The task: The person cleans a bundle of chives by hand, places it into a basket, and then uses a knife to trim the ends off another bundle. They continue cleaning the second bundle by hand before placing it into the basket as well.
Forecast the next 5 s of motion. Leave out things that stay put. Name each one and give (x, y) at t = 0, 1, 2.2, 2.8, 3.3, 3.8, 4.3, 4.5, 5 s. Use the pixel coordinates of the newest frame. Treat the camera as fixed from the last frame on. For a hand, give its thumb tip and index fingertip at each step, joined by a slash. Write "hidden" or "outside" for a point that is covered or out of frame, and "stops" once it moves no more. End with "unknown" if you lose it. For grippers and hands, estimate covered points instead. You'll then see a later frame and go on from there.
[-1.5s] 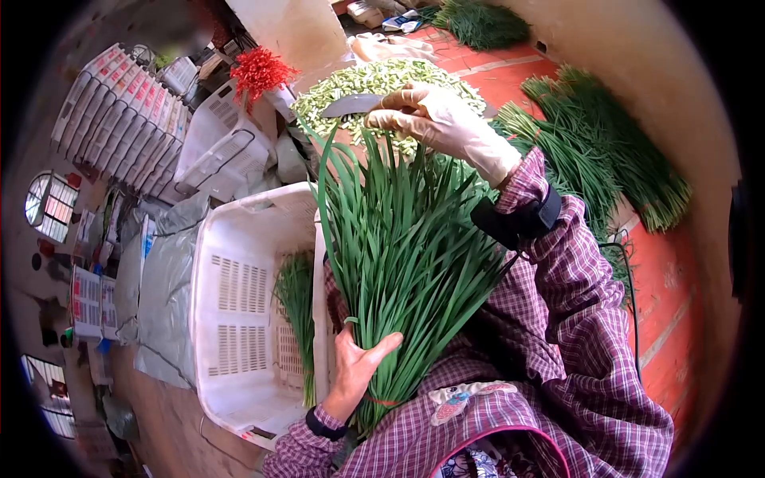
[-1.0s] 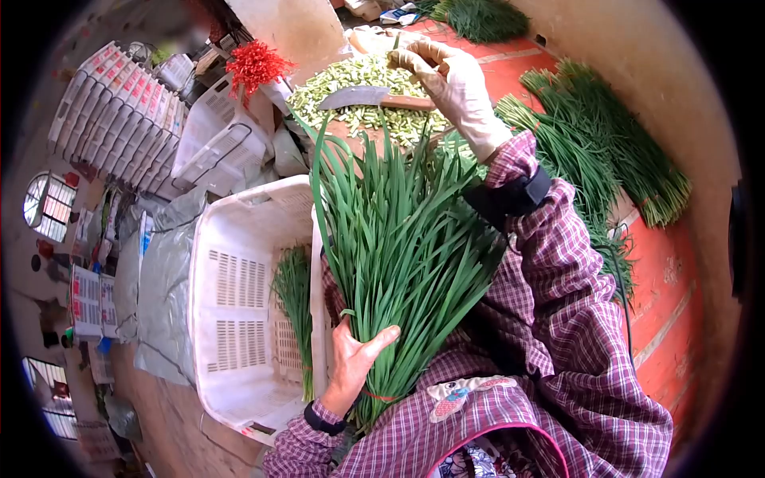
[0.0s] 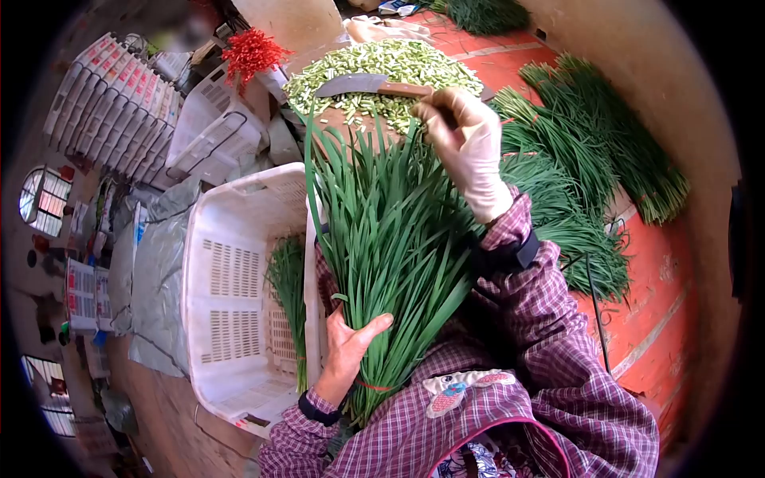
chive bundle with red tie: (382, 275) (366, 267) (313, 208) (323, 258) (321, 243) (267, 198) (237, 199) (219, 203) (168, 206)
left hand: (388, 313)/(382, 297) (359, 307)/(355, 286) (290, 234)/(292, 208) (299, 278)/(298, 257) (291, 301)/(303, 261) (252, 219)/(257, 198) (223, 207)/(236, 194) (209, 206)/(233, 193) (169, 210)/(178, 200)
right hand: (419, 108)/(423, 106) (439, 129)/(443, 106) (353, 206)/(336, 204) (368, 238)/(359, 236) (344, 196)/(338, 194) (314, 292)/(311, 229) (272, 274)/(264, 225) (351, 273)/(350, 276) (349, 230)/(347, 215)

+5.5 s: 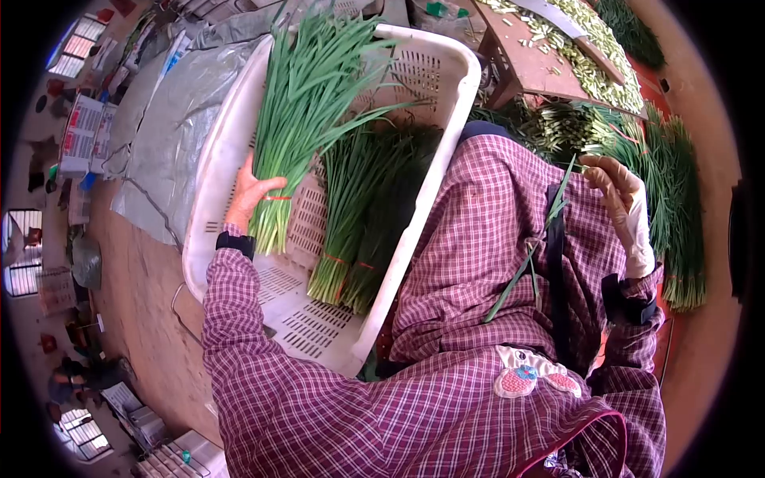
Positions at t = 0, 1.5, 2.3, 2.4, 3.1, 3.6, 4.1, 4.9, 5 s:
chive bundle with red tie: (293, 131) hidden hidden hidden (634, 193) stops
chive bundle with red tie: hidden (668, 179) (664, 183) (680, 187) hidden (525, 49) (515, 39) (489, 38) (491, 39)
knife with wooden handle: (574, 33) (574, 33) (574, 33) (574, 33) (571, 32) (569, 32) (633, 45) (630, 89) (627, 89)
left hand: (284, 178)/(272, 149) (313, 166)/(300, 171) (493, 25)/outside (577, 62)/(562, 31) unknown
right hand: (596, 168)/(586, 159) (649, 178)/(658, 168) (656, 191)/(669, 189) (672, 193)/(686, 192) (679, 66)/(670, 47) (596, 57)/(595, 54) (643, 88)/(634, 81) (637, 134)/(637, 122) (635, 136)/(634, 125)

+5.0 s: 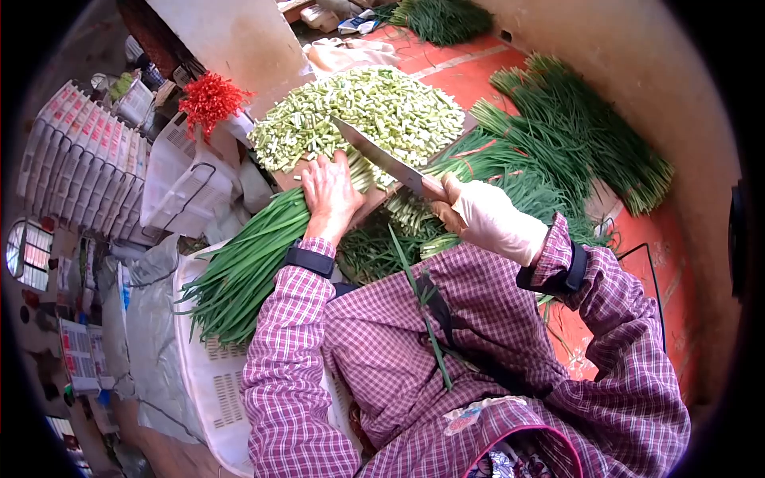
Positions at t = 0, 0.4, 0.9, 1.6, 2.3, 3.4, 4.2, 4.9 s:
chive bundle with red tie: (287, 223) (284, 223) (286, 220) (274, 254) (279, 248) (290, 348) (326, 344) hidden
knife with wooden handle: (400, 171) (369, 154) (356, 155) (371, 105) (370, 118) stops
left hand: (354, 189)/(336, 157) (355, 193)/(336, 157) (356, 192)/(339, 157) (283, 189)/(261, 164) (319, 368)/(322, 353) (266, 368)/(258, 342) (314, 380)/(301, 350) unknown
right hand: (440, 203)/(438, 188) (399, 178)/(400, 177) (381, 175)/(390, 178) (393, 115)/(397, 111) (282, 207)/(264, 230) (339, 355)/(327, 334) (372, 224)/(357, 208) (395, 219)/(366, 210)

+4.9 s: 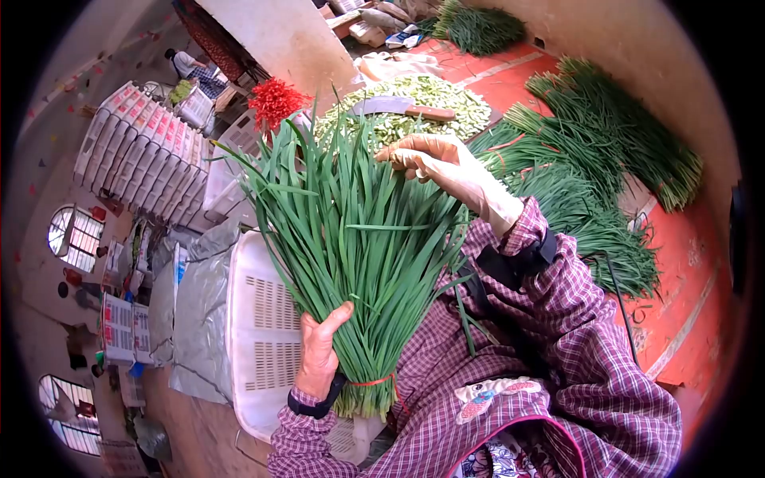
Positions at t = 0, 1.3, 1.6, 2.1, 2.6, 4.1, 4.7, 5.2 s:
chive bundle with red tie: hidden (359, 275) (356, 272) (375, 273) (387, 274) (404, 263) (403, 263) (364, 272)
right hand: (402, 154)/(386, 156) (390, 176)/(386, 167) (413, 141)/(400, 140) (370, 161)/(357, 149) (380, 182)/(372, 170) (364, 129)/(360, 118) (372, 132)/(367, 124) (427, 54)/(431, 20)

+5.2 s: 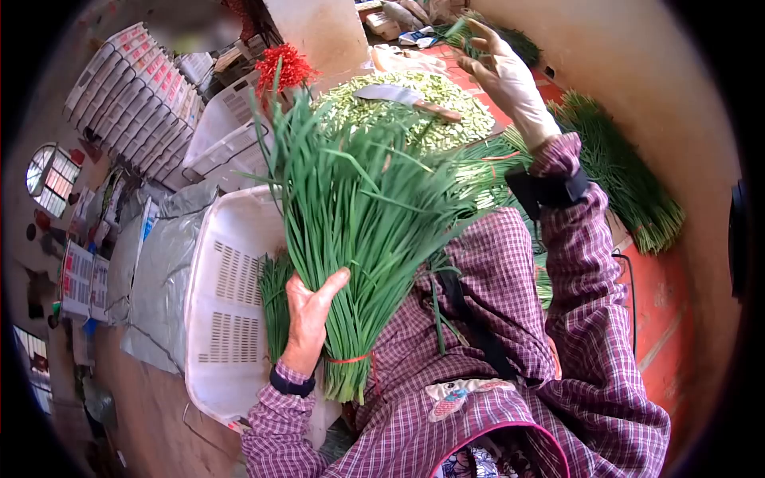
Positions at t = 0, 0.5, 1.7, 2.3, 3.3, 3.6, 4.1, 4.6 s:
chive bundle with red tie: (353, 251) (401, 179) (334, 249) (321, 257) (346, 268) (350, 266) (357, 262) (370, 272)
left hand: (344, 271)/(339, 254) (407, 199)/(372, 149) (311, 280)/(320, 258) (293, 288)/(301, 271) (333, 320)/(328, 289) (337, 320)/(333, 290) (349, 318)/(343, 291) (363, 320)/(355, 293)
right hand: (462, 53)/(472, 24) (400, 216)/(385, 206) (396, 194)/(398, 181) (484, 121)/(487, 120) (397, 142)/(391, 137) (392, 160)/(388, 157) (457, 88)/(448, 85) (385, 156)/(389, 155)

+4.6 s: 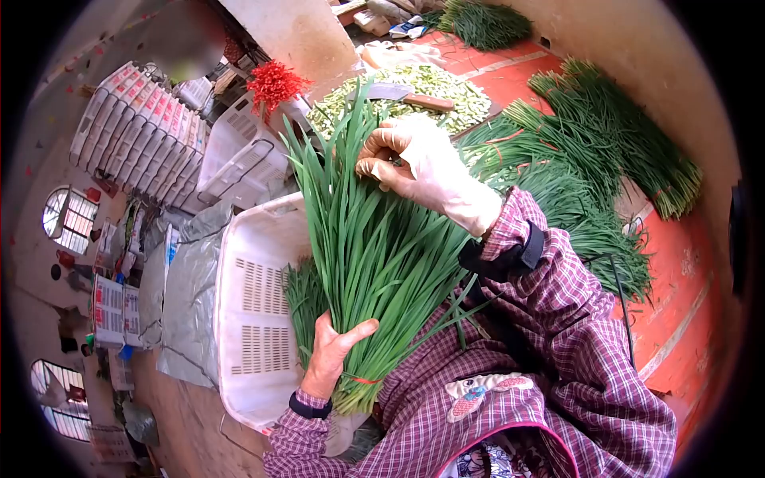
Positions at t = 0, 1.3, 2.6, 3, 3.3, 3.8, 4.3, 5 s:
chive bundle with red tie: (377, 275) (381, 265) (318, 188) (385, 171) (387, 167) (365, 250) (321, 334) (352, 326)
left hand: (373, 323)/(365, 297) (374, 321)/(370, 296) (190, 225)/(289, 214) (306, 259)/(320, 250) (179, 185)/(228, 108) (322, 227)/(327, 186) (304, 323)/(308, 272) (338, 310)/(338, 272)
right hand: (368, 163)/(372, 161) (382, 144)/(388, 143) (288, 196)/(293, 113) (385, 119)/(379, 87) (399, 100)/(382, 105) (358, 104)/(345, 76) (329, 193)/(316, 182) (337, 182)/(338, 180)

